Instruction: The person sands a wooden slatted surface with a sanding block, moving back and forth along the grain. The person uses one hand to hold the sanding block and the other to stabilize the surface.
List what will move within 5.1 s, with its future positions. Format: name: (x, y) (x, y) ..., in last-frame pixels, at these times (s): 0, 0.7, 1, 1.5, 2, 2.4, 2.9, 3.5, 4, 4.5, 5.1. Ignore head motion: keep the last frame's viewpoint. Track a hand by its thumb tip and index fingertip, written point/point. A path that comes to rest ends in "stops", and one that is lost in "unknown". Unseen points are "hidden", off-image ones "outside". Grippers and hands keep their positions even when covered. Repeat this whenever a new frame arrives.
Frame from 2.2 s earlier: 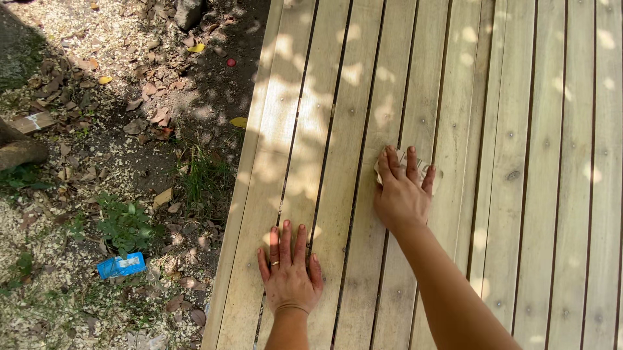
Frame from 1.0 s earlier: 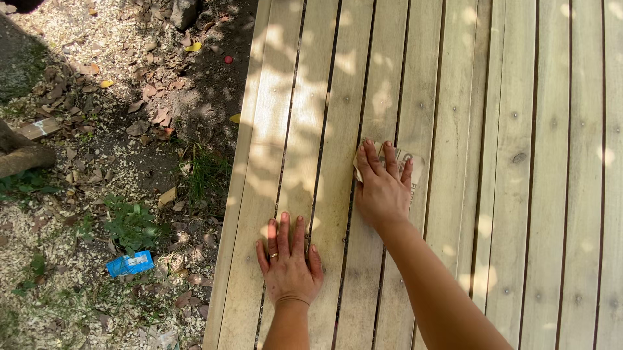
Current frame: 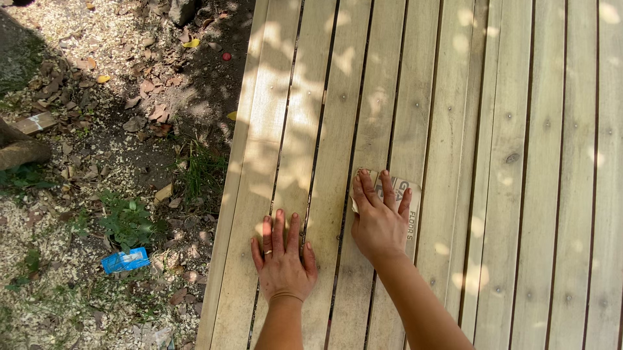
folded sandpaper with beige printed backing: (386, 199) (377, 265) (380, 161) (387, 216) (388, 276) (404, 182) (386, 190) (390, 207) (380, 158) (363, 155) (340, 174)
left hand: (305, 244)/(295, 215) (305, 246)/(295, 217) (306, 247)/(296, 218) (308, 249)/(297, 220) (305, 249)/(294, 220) (301, 250)/(290, 221) (291, 246)/(279, 222) (299, 244)/(289, 219) (301, 248)/(294, 220) (307, 251)/(298, 222) (257, 254)/(242, 228)
right hand: (365, 221)/(357, 188) (354, 269)/(345, 229) (356, 170)/(353, 138) (367, 226)/(353, 190) (368, 273)/(355, 237) (378, 196)/(378, 160) (363, 201)/(366, 169) (356, 212)/(365, 185) (350, 178)/(352, 149) (335, 171)/(336, 147) (319, 197)/(311, 165)

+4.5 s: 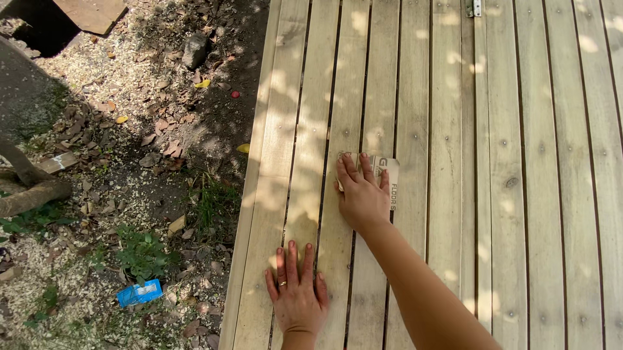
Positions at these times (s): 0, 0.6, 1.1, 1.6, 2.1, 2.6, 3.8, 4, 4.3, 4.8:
folded sandpaper with beige printed backing: (368, 181) (347, 200) (344, 238) (352, 203) (362, 195) (353, 221) (379, 173) (383, 239) (386, 181) (382, 229)
left hand: (318, 277)/(308, 249) (269, 282)/(254, 257) stops
right hand: (341, 197)/(342, 174) (327, 223)/(319, 193) (328, 266)/(319, 233) (328, 229)/(327, 202) (335, 207)/(336, 185) (326, 231)/(322, 206) (352, 181)/(353, 159) (353, 239)/(351, 209) (358, 186)/(363, 165) (353, 229)/(352, 206)

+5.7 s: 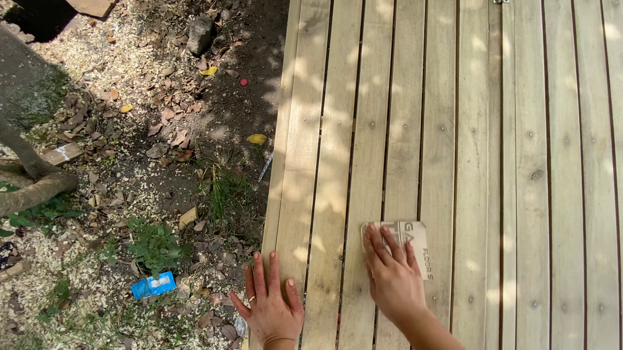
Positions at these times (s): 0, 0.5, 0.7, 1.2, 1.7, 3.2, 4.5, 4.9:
folded sandpaper with beige printed backing: (395, 250) (381, 184) (385, 236) (379, 189) (380, 152) (428, 210) (425, 203) (409, 204)
left hand: (288, 277)/(273, 253) (294, 276)/(278, 252) (315, 243)/(305, 218) (320, 237)/(312, 212) (321, 237)/(312, 211) (320, 234)/(312, 208) (316, 231)/(307, 208) (316, 223)/(303, 200)
right hand: (366, 243)/(360, 215) (356, 193)/(352, 168) (358, 239)/(350, 213) (351, 194)/(347, 170) (356, 170)/(356, 149) (397, 201)/(395, 178) (395, 203)/(392, 180) (381, 214)/(377, 191)

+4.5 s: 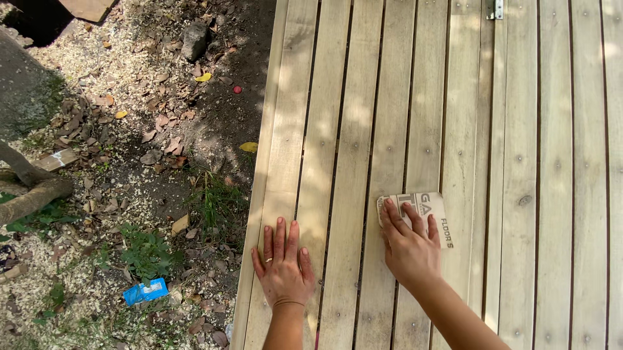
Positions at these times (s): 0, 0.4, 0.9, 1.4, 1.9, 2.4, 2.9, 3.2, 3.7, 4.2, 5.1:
folded sandpaper with beige printed backing: (414, 221) (398, 221) (289, 330) (293, 328) (299, 244) (298, 197) (297, 288) (308, 144) (285, 284) (301, 235) (309, 160)
left hand: (304, 246)/(295, 222) (304, 238)/(291, 214) (284, 329)/(284, 319) (315, 341)/(303, 309) (319, 261)/(309, 229) (318, 211)/(314, 187) (316, 300)/(309, 269) (329, 161)/(322, 138) (307, 294)/(298, 263) (319, 245)/(316, 209) (326, 185)/(324, 157)
right hand: (384, 219)/(381, 195) (370, 230)/(367, 206) (321, 286)/(309, 282) (363, 220)/(369, 187) (364, 220)/(371, 186) (362, 224)/(369, 191) (359, 229)/(367, 194) stops

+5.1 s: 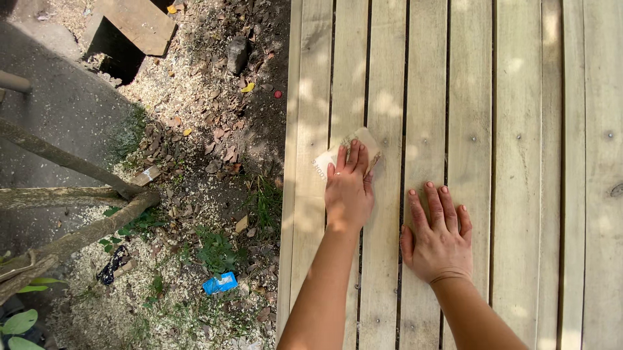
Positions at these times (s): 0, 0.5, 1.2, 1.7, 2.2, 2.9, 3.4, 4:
folded sandpaper with beige printed backing: (348, 157) (347, 160) (326, 162) (310, 254) (297, 328) (304, 278) (301, 220) (316, 284)
left hand: (367, 181)/(362, 152) (368, 184)/(363, 156) (348, 182)/(337, 149) (331, 270)/(322, 240) (318, 335)/(309, 304) (329, 289)/(319, 256) (327, 231)/(320, 200) (339, 298)/(330, 262)
right hand: (408, 228)/(414, 191) (407, 228)/(414, 190) (410, 225)/(416, 186) (411, 226)/(416, 188) (408, 227)/(413, 188) (400, 208)/(406, 166) unknown

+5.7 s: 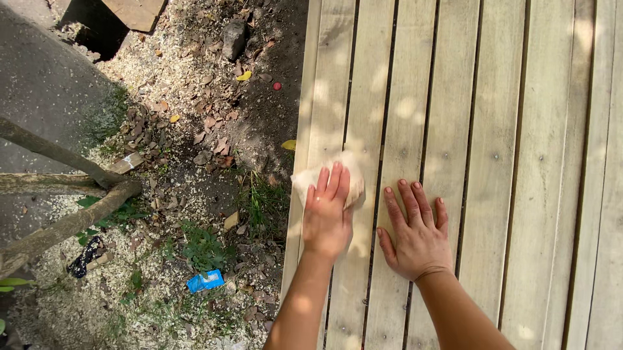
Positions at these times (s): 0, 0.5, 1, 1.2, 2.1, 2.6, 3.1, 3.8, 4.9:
folded sandpaper with beige printed backing: (328, 182) (327, 194) (302, 307) (295, 191) (287, 283) (300, 183) (306, 152) (304, 199) (355, 257)
left hand: (347, 220)/(345, 180) (352, 214)/(345, 180) (326, 316)/(314, 282) (315, 207)/(305, 183) (288, 288)/(285, 261) (299, 207)/(296, 191) (307, 178)/(298, 159) (322, 228)/(316, 198) (370, 284)/(368, 249)
right hand: (381, 230)/(388, 188) (384, 227)/(391, 187) (384, 228)/(391, 187) (384, 229)/(390, 188) (382, 234)/(389, 193) (383, 235)/(389, 194) (384, 234)/(391, 193) (384, 235)/(390, 194) (452, 238)/(472, 201)

